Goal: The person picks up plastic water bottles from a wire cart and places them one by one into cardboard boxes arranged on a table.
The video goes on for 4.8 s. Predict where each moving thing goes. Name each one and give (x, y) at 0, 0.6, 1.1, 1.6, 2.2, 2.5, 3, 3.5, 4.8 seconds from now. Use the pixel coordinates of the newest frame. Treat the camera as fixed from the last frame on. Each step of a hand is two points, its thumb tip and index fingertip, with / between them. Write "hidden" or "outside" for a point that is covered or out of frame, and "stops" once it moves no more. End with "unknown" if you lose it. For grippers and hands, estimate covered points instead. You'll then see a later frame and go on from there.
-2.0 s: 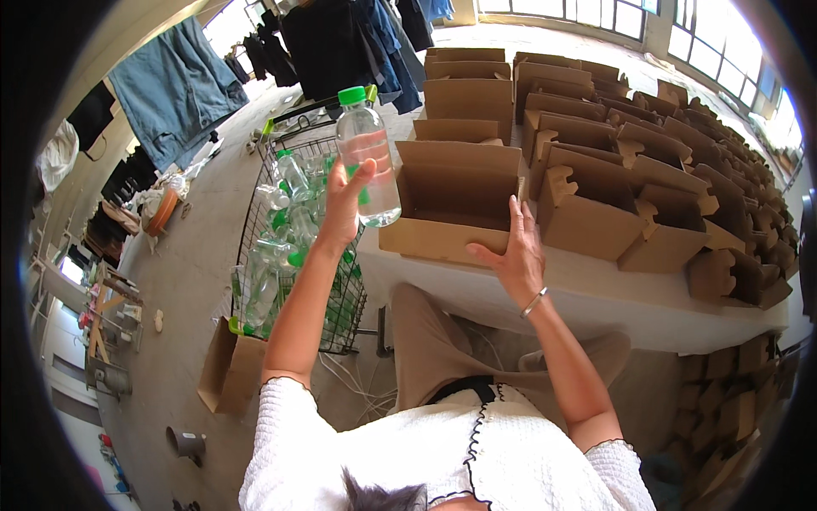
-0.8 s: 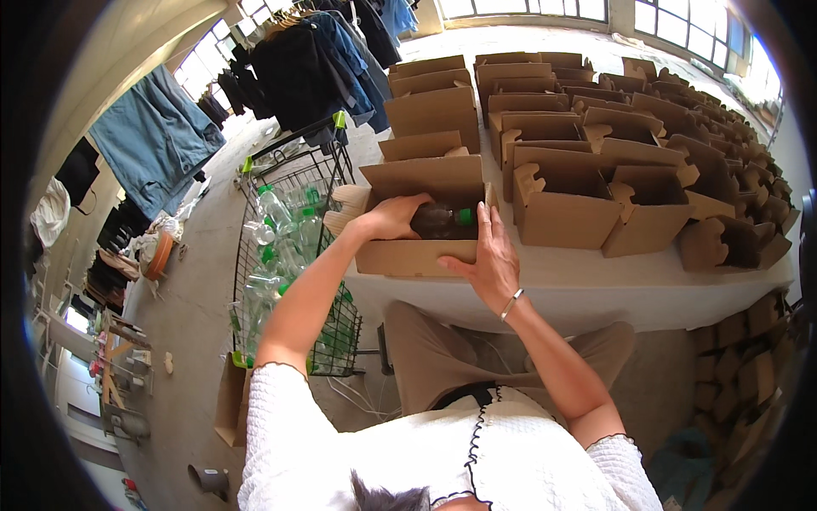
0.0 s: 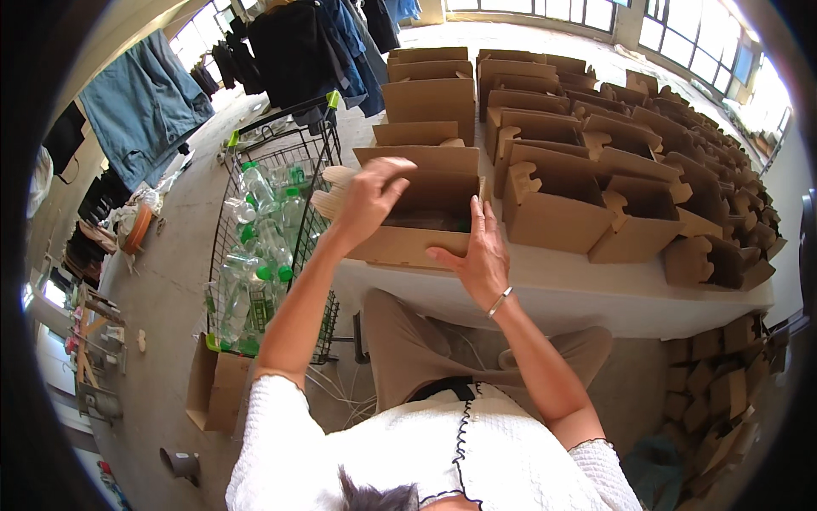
brown cardboard box: (415, 215) (414, 211) (408, 220) (412, 217) (415, 221) (413, 217) (427, 206) (425, 180) (448, 174)
brown cardboard box: (430, 101) (430, 101) (430, 101) (430, 101) (430, 101) (430, 101) (430, 101) (430, 101) (426, 66)
left hand: (402, 185)/(410, 164) (347, 193)/(341, 176) (371, 256)/(378, 211) (378, 203)/(356, 182) (394, 202)/(385, 179) (387, 226)/(355, 194) (406, 254)/(382, 215) (407, 223)/(378, 180) (421, 222)/(387, 196)
right hand: (432, 252)/(479, 198) (464, 225)/(534, 192) (449, 248)/(455, 203) (453, 212)/(487, 160) (439, 238)/(448, 184) (447, 231)/(453, 171) (467, 218)/(460, 156) (465, 194)/(452, 135) (453, 43)/(455, 36)

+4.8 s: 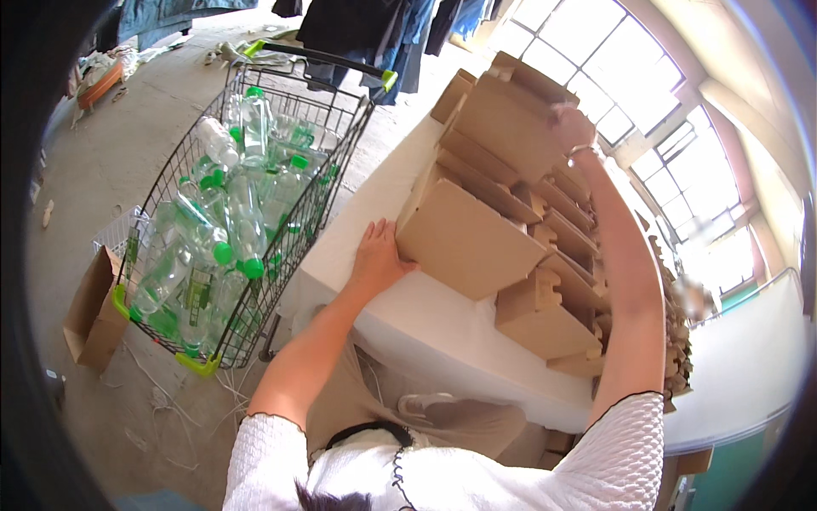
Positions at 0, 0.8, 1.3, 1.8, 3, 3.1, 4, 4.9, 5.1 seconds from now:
brown cardboard box: (466, 234) (454, 172) (460, 185) (463, 181) (449, 198) (449, 199) (449, 206) (423, 176) (437, 165)
brown cardboard box: (511, 121) (502, 299) (462, 290) (474, 295) (458, 286) stops
left hand: (413, 265)/(391, 220) (399, 243)/(395, 238) (384, 231)/(377, 234) (397, 241)/(386, 202) (403, 236)/(391, 182) (400, 238)/(389, 185) (404, 239)/(385, 186) (376, 219)/(354, 182) (376, 224)/(362, 202)
right hand: (547, 119)/(552, 114) (554, 345)/(553, 335) (498, 324)/(494, 322) (529, 317)/(543, 281) (503, 216)/(484, 239) (501, 213)/(482, 236) (493, 225)/(476, 246) (561, 175)/(537, 179) (532, 304)/(527, 262)

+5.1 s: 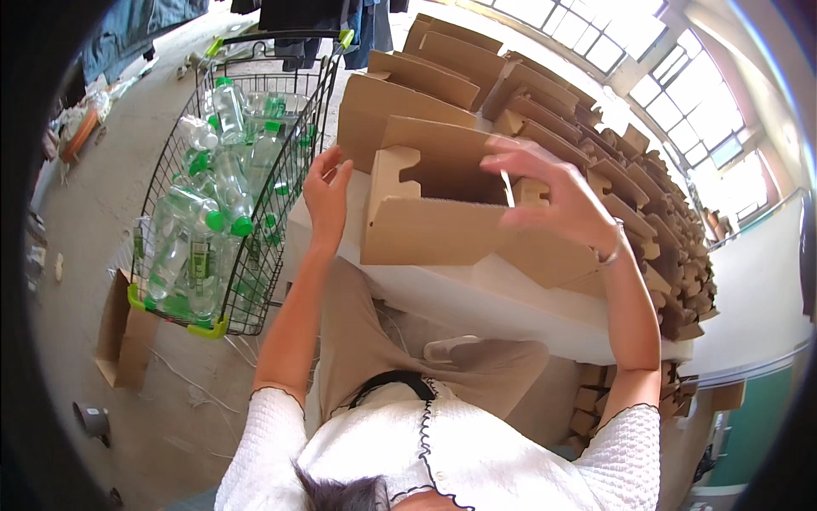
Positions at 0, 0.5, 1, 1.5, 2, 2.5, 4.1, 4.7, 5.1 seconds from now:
brown cardboard box: (437, 202) (432, 205) (419, 201) (398, 189) (408, 192) (408, 200) (405, 203) (403, 197) (401, 208)
clear water bottle with green cap: (193, 207) (193, 207) (193, 207) (193, 207) (193, 207) (193, 207) (175, 168) (399, 149) (463, 167)
left hand: (350, 163)/(335, 147) (372, 171)/(357, 177) (334, 174)/(335, 175) (312, 166)/(319, 170) (289, 191)/(280, 181) (188, 225)/(189, 202) (154, 153)/(176, 141) (372, 110)/(387, 120) (424, 194)/(445, 135)
right hand: (506, 201)/(493, 160) (466, 254)/(461, 224) (477, 252)/(478, 238) (450, 250)/(454, 216) (473, 235)/(467, 223) (474, 247)/(466, 232) (462, 245)/(458, 230) (448, 239)/(447, 228) (446, 241)/(443, 222)

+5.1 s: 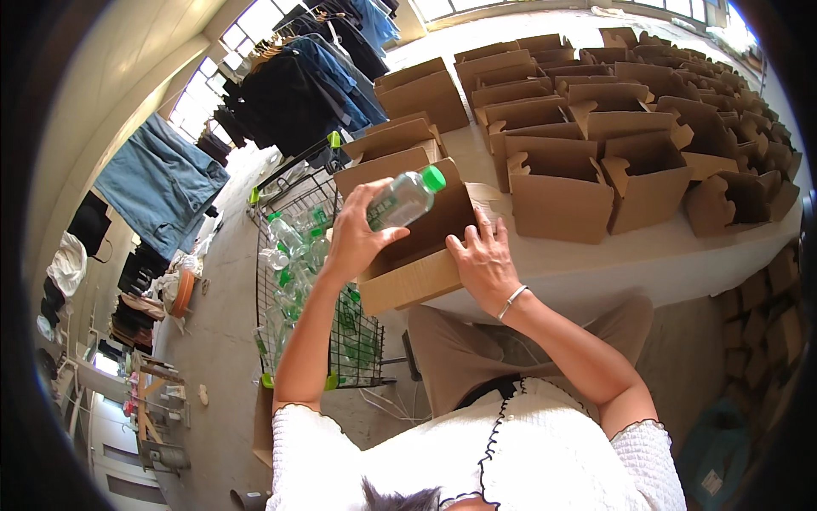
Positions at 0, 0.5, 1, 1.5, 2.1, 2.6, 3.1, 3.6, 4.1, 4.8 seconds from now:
brown cardboard box: (387, 160) (387, 160) (387, 160) (387, 160) (387, 160) (387, 160) (387, 160) (387, 160) (387, 160) (416, 186)
brown cardboard box: (415, 245) (411, 241) (415, 240) (410, 245) (430, 240) (424, 255) (320, 83) (381, 77) (402, 102) (397, 110)
clear water bottle with green cap: (402, 201) (427, 230) (422, 241) (417, 251) (433, 250) (430, 265) hidden hidden hidden hidden
left hand: (405, 230)/(390, 183) (421, 254)/(421, 215) (438, 250)/(438, 230) (315, 297)/(301, 290) (447, 302)/(435, 287) (434, 329)/(437, 313) (317, 120)/(312, 105) (365, 112)/(368, 104) (360, 118)/(382, 117) (370, 176)/(389, 169)
right hand: (461, 252)/(452, 239) (459, 251)/(453, 238) (461, 252)/(454, 237) (469, 254)/(460, 238) (492, 259)/(476, 243) (497, 270)/(474, 255) (397, 26)/(384, 10) (438, 82)/(425, 68) (448, 102)/(440, 99) (412, 74)/(407, 69)

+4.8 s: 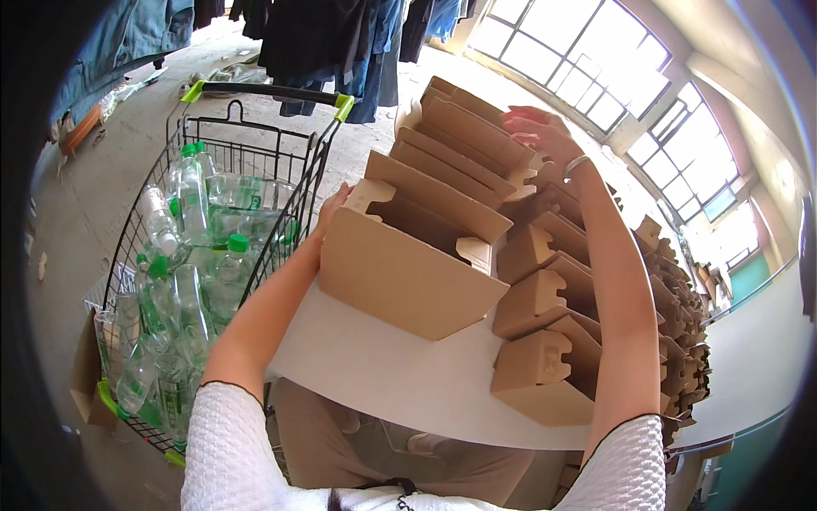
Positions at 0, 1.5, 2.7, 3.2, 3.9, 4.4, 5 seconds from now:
brown cardboard box: (411, 262) (406, 229) stops
brown cardboard box: hidden (469, 377) (431, 402) (431, 428) (442, 446) (416, 415) (422, 395)
left hand: (348, 183)/(373, 190) (253, 370)/(283, 342) (331, 398)/(316, 372) (327, 402)/(321, 384) (315, 417)/(313, 393) (296, 376)/(298, 362) (203, 355)/(205, 345)
right hand: (515, 130)/(506, 114) (583, 435)/(573, 438) (469, 501)/(485, 483) (468, 454)/(497, 421) (479, 474)/(556, 421) (451, 468)/(510, 402) (464, 447)/(481, 433)

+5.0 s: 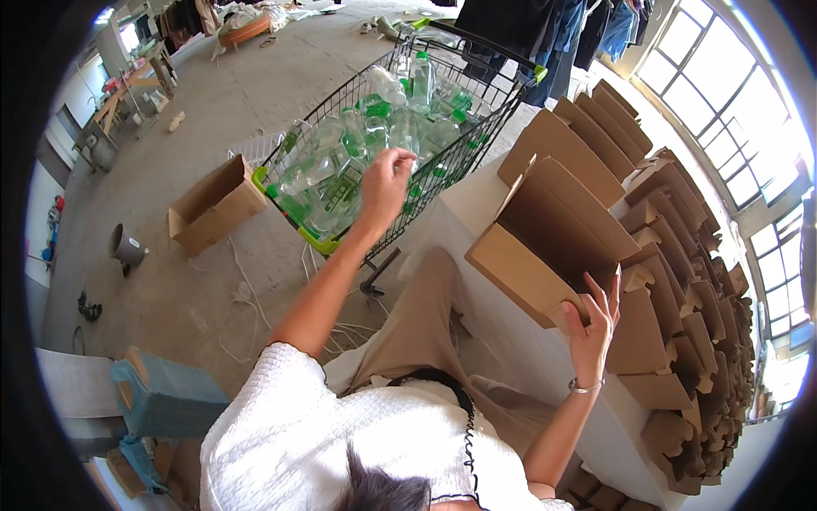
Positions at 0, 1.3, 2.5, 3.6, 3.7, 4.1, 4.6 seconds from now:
clear water bottle with green cap: (403, 134) (382, 122) (575, 246) hidden hidden (548, 255) hidden
left hand: (410, 159)/(411, 157) (373, 87)/(391, 93) (560, 271)/(589, 226) (551, 256)/(544, 244) (550, 259)/(545, 252) (590, 204)/(598, 201) (433, 207)/(443, 202)
right hand: (564, 302)/(576, 305) (559, 304)/(569, 304) (549, 300)/(560, 295) (552, 298)/(561, 295) (551, 298)/(561, 296) (551, 306)/(569, 297) (571, 298)/(586, 302)

